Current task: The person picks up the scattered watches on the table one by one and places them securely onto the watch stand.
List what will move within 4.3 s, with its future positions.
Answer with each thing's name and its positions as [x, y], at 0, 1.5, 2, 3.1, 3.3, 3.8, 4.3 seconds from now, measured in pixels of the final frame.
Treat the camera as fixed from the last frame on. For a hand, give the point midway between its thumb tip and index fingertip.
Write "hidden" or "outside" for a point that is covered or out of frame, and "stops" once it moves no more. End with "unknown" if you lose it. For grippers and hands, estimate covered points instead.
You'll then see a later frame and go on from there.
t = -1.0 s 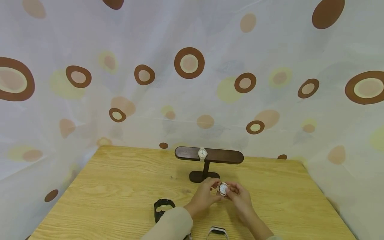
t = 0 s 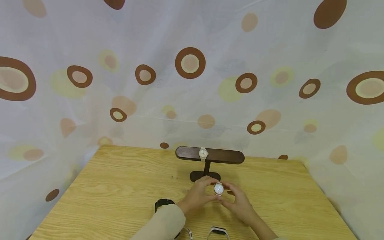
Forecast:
white watch with rose-gold rim and white dial: [218, 189] [231, 186] [236, 181] [246, 172] [246, 167] [247, 161] hidden
left hand: [224, 187] [200, 174] [186, 164] [194, 153] stops
right hand: [222, 188] [231, 186] [238, 180] [248, 171] [247, 168] [247, 161] unknown

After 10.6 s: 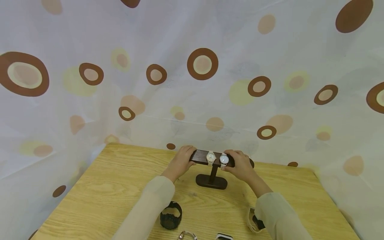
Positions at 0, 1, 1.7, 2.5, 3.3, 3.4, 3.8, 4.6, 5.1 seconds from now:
white fitness band with black screen: [225, 237] [225, 237] [225, 237] [225, 237] [223, 236] [221, 234] [221, 221] [218, 212] [217, 209]

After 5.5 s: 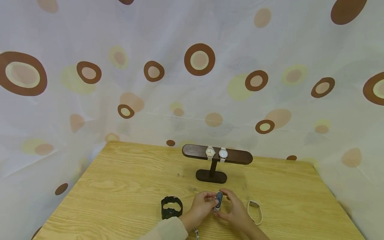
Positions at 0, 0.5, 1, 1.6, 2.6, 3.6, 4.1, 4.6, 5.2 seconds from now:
white fitness band with black screen: [218, 201] [220, 198] [223, 193] [230, 185] [244, 182] [251, 172] [251, 165] [250, 161] [244, 158]
left hand: [222, 195] [217, 190] [211, 184] [201, 177] [187, 155] [199, 152] [198, 151] stops
right hand: [220, 198] [221, 195] [225, 190] [231, 183] [244, 181] [252, 170] [251, 164] [251, 159] [245, 157]

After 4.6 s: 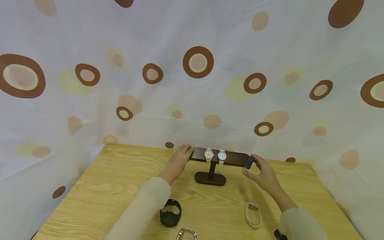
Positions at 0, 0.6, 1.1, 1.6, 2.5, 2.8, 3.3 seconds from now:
white fitness band with black screen: [248, 163] [243, 160] [240, 159] [235, 159] [232, 158] stops
right hand: [249, 161] [244, 159] [240, 158] [235, 158] [233, 157] [235, 156] [240, 159]

